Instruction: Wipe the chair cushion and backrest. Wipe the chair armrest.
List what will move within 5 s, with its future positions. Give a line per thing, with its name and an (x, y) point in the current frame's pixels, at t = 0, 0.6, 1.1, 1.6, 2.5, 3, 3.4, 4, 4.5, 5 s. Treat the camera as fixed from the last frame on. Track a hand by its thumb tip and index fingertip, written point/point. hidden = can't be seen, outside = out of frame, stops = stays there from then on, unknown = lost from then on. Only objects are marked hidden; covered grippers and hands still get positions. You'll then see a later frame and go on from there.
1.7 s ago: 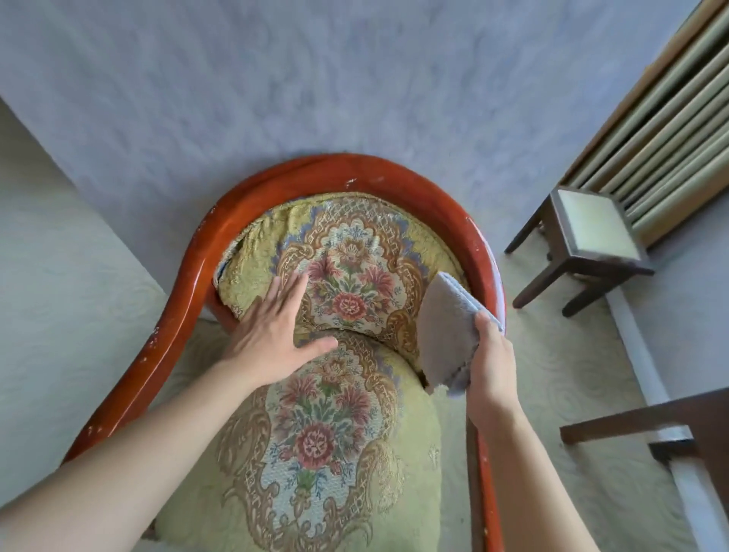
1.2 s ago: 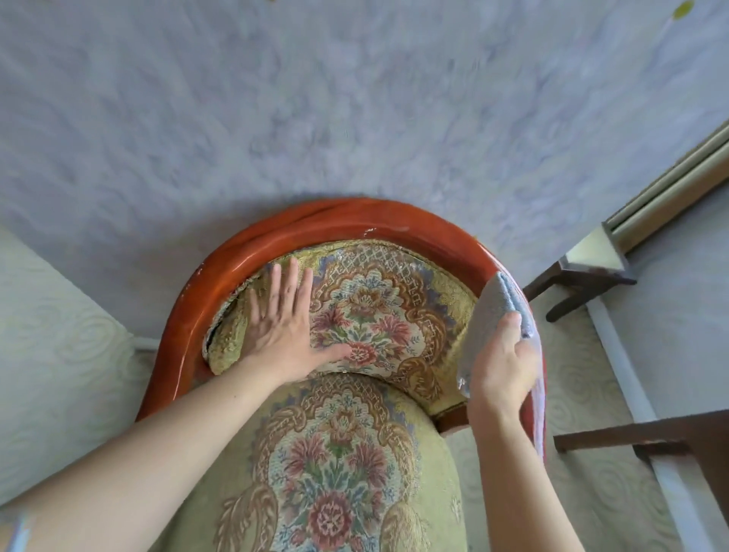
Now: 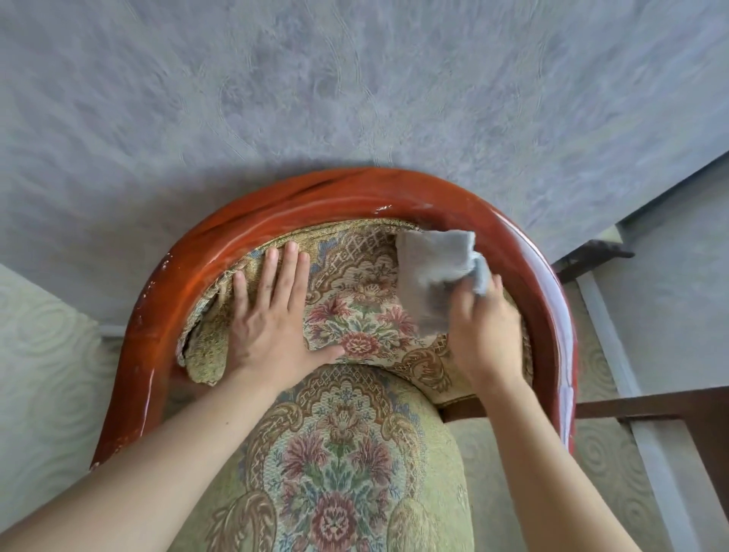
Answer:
gray cleaning cloth: (437, 277) (408, 251) (499, 301) (378, 248) (352, 258) (335, 401) (243, 534) outside outside outside
left hand: (350, 348)/(298, 253) (349, 345)/(296, 253) (348, 347)/(297, 254) (346, 344)/(297, 253) (340, 346)/(296, 250) (197, 469)/(145, 376) outside outside outside outside
right hand: (464, 280)/(458, 275) (365, 260)/(387, 233) (551, 303)/(532, 305) (349, 258)/(357, 233) (340, 272)/(325, 270) (359, 390)/(342, 379) (268, 496)/(226, 524) outside outside outside

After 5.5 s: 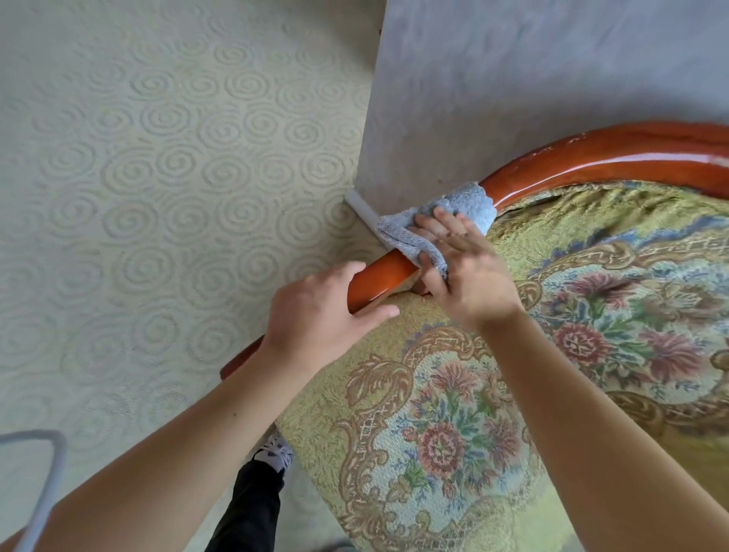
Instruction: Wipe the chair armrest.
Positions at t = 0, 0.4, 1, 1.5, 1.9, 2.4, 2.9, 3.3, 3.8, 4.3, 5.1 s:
gray cleaning cloth: (437, 224) (491, 189) (660, 130) (508, 170) outside (573, 146) (606, 141) (432, 233) (667, 293) outside outside
left hand: (402, 305)/(366, 253) (418, 285)/(371, 274) (415, 278)/(377, 277) (416, 283)/(378, 280) (413, 279)/(378, 278) (418, 278)/(380, 280) (413, 280)/(377, 280) (417, 283)/(381, 271) (533, 218)/(506, 171) outside outside
right hand: (423, 256)/(417, 224) (461, 218)/(457, 190) (596, 144)/(625, 108) (478, 202)/(480, 166) (653, 140)/(684, 110) (535, 178)/(537, 142) (542, 157)/(559, 128) (420, 270)/(417, 233) (699, 294)/(655, 280) outside outside

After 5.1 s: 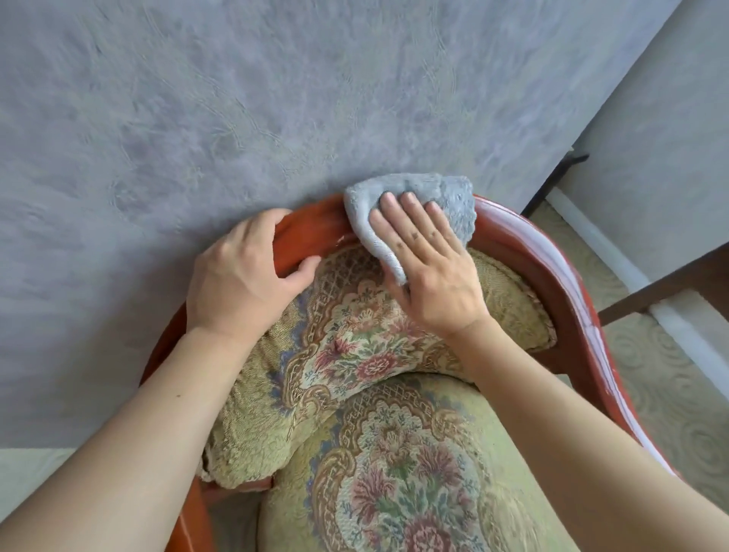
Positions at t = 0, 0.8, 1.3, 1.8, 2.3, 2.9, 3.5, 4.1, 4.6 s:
gray cleaning cloth: (410, 213) (410, 231) (409, 245) (515, 218) (501, 218) outside (608, 301) (634, 406) (593, 320)
left hand: (311, 256)/(283, 218) (308, 263)/(280, 215) (309, 263)/(279, 215) (311, 263)/(278, 215) (351, 251)/(316, 200) (553, 299)/(543, 235) (568, 269)/(540, 251) (548, 299)/(530, 251) (560, 297)/(528, 251)
right hand: (389, 254)/(383, 206) (369, 279)/(372, 221) (367, 296)/(367, 239) (507, 226)/(534, 190) (476, 252)/(488, 200) outside/(711, 322) (577, 275)/(588, 249) (608, 369)/(627, 352) (573, 295)/(599, 270)

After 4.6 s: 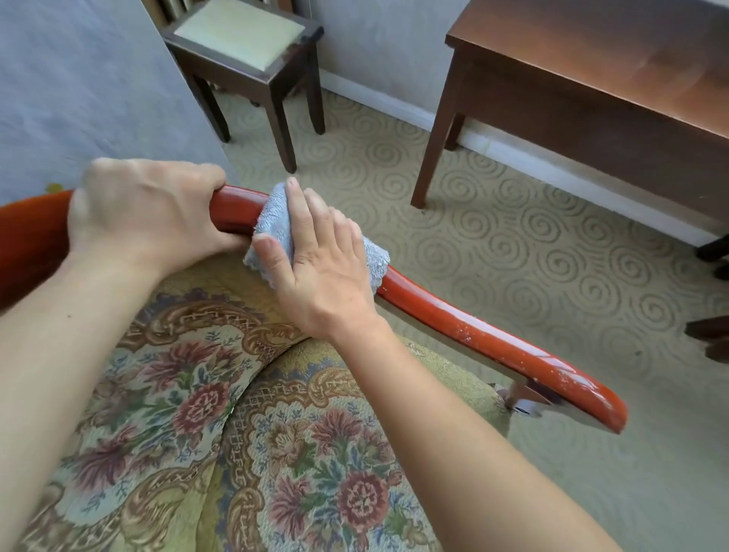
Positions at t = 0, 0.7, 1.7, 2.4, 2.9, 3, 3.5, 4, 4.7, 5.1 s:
gray cleaning cloth: (317, 241) (366, 272) (592, 396) (528, 359) (485, 333) (448, 309) (574, 374) (521, 346) (443, 311) (555, 360)
left hand: (271, 239)/(210, 208) (308, 266)/(282, 213) (434, 323)/(385, 284) (440, 328)/(392, 281) (433, 319)/(389, 281) (422, 305)/(386, 287) (435, 332)/(390, 281) (433, 330)/(388, 286) (433, 320)/(390, 283) (410, 287)/(398, 247)
right hand: (265, 236)/(295, 182) (324, 259)/(350, 212) (589, 399)/(577, 365) (485, 354)/(504, 313) (448, 297)/(457, 305) (414, 287)/(414, 280) (553, 339)/(552, 353) (495, 330)/(502, 331) (428, 304)/(432, 296) (530, 326)/(530, 357)

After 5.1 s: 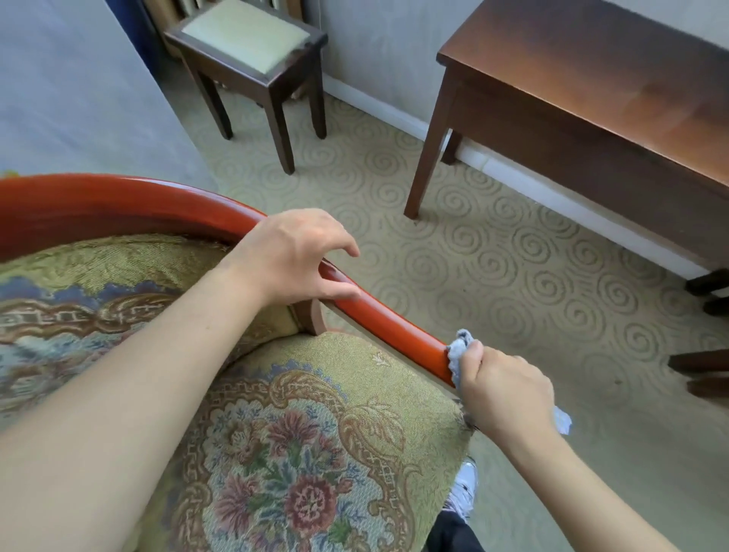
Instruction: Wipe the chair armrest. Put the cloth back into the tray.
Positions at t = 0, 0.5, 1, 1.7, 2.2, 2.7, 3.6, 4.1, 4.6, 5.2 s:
gray cleaning cloth: (499, 381) (285, 232) (409, 338) (554, 349) outside outside outside outside outside outside
left hand: (357, 297)/(351, 257) (251, 246)/(221, 201) (249, 244)/(218, 193) (539, 358)/(507, 300) outside outside outside outside outside outside
right hand: (478, 346)/(477, 376) (258, 196)/(260, 221) (390, 295)/(408, 345) (572, 301)/(552, 335) outside outside outside outside outside outside

